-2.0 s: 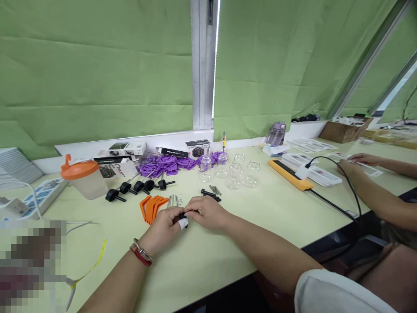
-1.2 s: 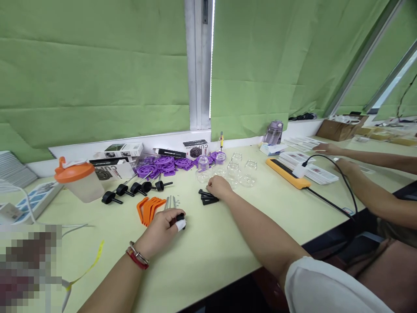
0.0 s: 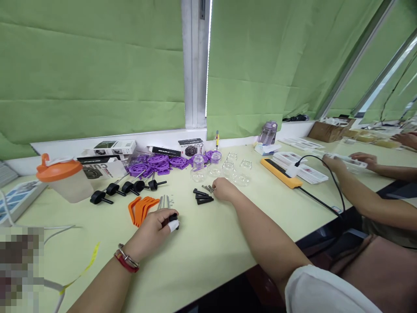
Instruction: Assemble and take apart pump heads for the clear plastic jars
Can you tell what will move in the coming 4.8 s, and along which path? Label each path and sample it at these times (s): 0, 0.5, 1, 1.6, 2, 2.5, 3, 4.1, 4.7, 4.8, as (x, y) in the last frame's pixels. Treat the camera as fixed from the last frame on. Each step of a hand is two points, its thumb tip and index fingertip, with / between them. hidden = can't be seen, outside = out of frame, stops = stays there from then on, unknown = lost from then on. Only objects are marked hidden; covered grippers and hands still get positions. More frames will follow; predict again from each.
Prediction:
small metal spring: hidden hidden hidden (215, 186) (215, 186) (203, 187) (180, 215) (180, 215) (180, 219) (181, 218)
right hand: (215, 194)/(213, 192) (215, 194)/(215, 190) (219, 194)/(216, 192) (220, 192)/(217, 190) (217, 186)/(217, 188) (205, 188)/(203, 190) (181, 211)/(179, 213) (179, 208)/(181, 211) (178, 219)/(175, 218) (179, 219)/(177, 217)

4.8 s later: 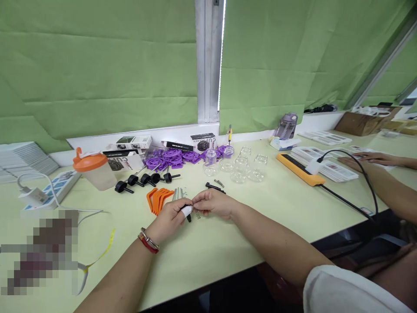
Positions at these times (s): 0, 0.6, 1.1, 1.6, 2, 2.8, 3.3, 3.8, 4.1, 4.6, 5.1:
black plastic tube: (184, 208) hidden hidden hidden hidden (183, 211) (184, 211) (183, 212) (177, 218) (168, 227) (168, 231)
black plastic tube: (189, 217) (186, 213) (185, 213) (186, 219) (185, 220) hidden hidden hidden (188, 217) (180, 225) (176, 226)
small metal spring: (219, 183) (219, 183) (219, 183) (219, 182) (207, 188) (188, 199) hidden hidden hidden hidden hidden
left hand: (191, 208)/(194, 212) (187, 204)/(190, 206) (186, 204)/(189, 206) (190, 209)/(192, 213) (190, 210)/(192, 214) (193, 214)/(192, 207) (192, 214)/(192, 206) (193, 215)/(192, 206) (186, 212)/(185, 196) (169, 216)/(174, 218) (169, 217)/(173, 219)
right hand: (192, 209)/(190, 207) (194, 205)/(191, 205) (201, 197)/(200, 198) (225, 183)/(223, 184) (205, 189)/(202, 188) (189, 199)/(191, 195) (189, 206)/(187, 207) (189, 211)/(188, 212) (188, 210)/(189, 208) (176, 216)/(179, 212) (174, 214)/(176, 214)

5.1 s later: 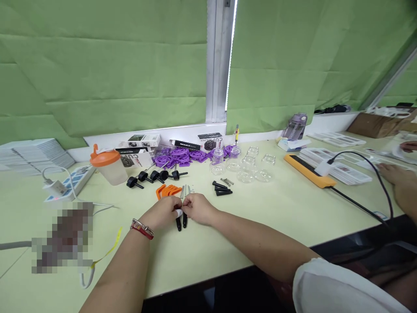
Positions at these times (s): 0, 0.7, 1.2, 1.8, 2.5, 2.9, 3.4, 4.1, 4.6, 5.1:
black plastic tube: (179, 223) (189, 224) stops
pair of black plastic tubes: (223, 191) (223, 191) (222, 192) (219, 194) (195, 197) (198, 205) stops
left hand: (178, 212)/(182, 214) (182, 205)/(183, 205) (177, 210)/(184, 209) (179, 211)/(180, 212) (198, 202)/(198, 198) (202, 210)/(202, 206) (201, 210)/(203, 204) (200, 210)/(204, 204) (200, 210)/(205, 204) (202, 212)/(202, 208)
right hand: (183, 210)/(184, 209) (226, 181)/(224, 182) (226, 197)/(223, 193) (223, 198)/(220, 197) (201, 200)/(197, 199) (224, 181)/(222, 181) (223, 185)/(220, 186) (220, 182)/(219, 184) stops

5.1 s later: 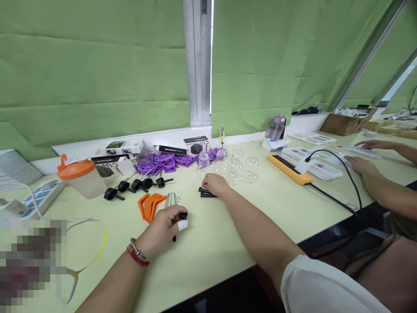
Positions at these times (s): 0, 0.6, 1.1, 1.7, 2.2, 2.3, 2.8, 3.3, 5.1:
pair of black plastic tubes: (183, 216) (180, 215) (179, 215) (179, 214) (180, 215) (179, 215) (179, 215) (179, 215) (174, 231)
small metal spring: hidden (189, 194) (180, 209) hidden hidden hidden hidden hidden hidden
small metal spring: hidden hidden (214, 186) (214, 185) (214, 184) (214, 184) (184, 201) (180, 211) hidden
left hand: (187, 222)/(187, 217) (188, 220)/(185, 217) (185, 220)/(185, 217) (186, 220)/(184, 217) (186, 221)/(184, 218) (187, 221)/(184, 217) (186, 221)/(184, 218) (186, 220)/(184, 218) (170, 222)/(174, 219)
right hand: (207, 186)/(205, 188) (190, 193)/(187, 195) (181, 211)/(177, 213) (196, 189)/(192, 190) (218, 186)/(214, 182) (219, 186)/(214, 180) (185, 200)/(180, 194) (180, 215)/(176, 212) (175, 216)/(175, 216)

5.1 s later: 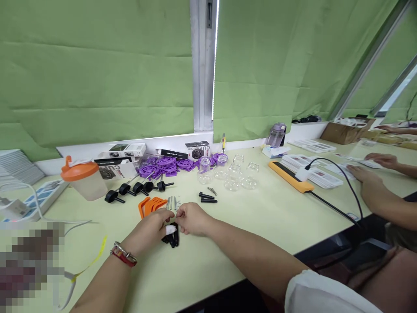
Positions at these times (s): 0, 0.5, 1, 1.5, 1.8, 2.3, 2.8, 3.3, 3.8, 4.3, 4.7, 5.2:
black plastic tube: (208, 201) (208, 201) (208, 201) (208, 201) (208, 201) (208, 201) (212, 202) (204, 213) (181, 209) (184, 213) stops
left hand: (171, 226)/(174, 223) (171, 224)/(180, 217) (172, 225)/(180, 219) (174, 223)/(179, 219) (173, 223)/(179, 219) (179, 219)/(183, 216) (202, 209)/(207, 208) (196, 217)/(198, 218) (182, 209)/(175, 201) (189, 215)/(188, 210) stops
right hand: (176, 220)/(175, 220) (210, 195)/(208, 196) (212, 195)/(209, 196) (210, 195)/(208, 197) (212, 195)/(208, 198) (213, 195)/(209, 198) (213, 192)/(212, 195) (213, 188)/(211, 190) (186, 204)/(186, 205) (187, 205)/(186, 207) (185, 210)/(184, 212) (185, 211)/(184, 211)

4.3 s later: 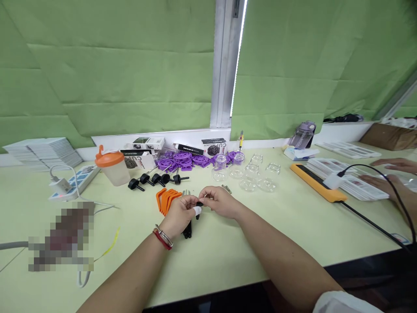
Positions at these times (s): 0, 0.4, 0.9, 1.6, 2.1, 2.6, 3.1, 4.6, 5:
small metal spring: (227, 189) (227, 189) (227, 189) (225, 186) (225, 185) (225, 183) (226, 189) (201, 203) (202, 203)
right hand: (202, 199)/(200, 201) (199, 203)/(198, 206) (199, 205)/(198, 205) (218, 183)/(216, 184) (228, 189)/(224, 187) (228, 185)/(226, 187) (229, 186)/(226, 184) (199, 204)/(195, 205) (200, 204)/(194, 206)

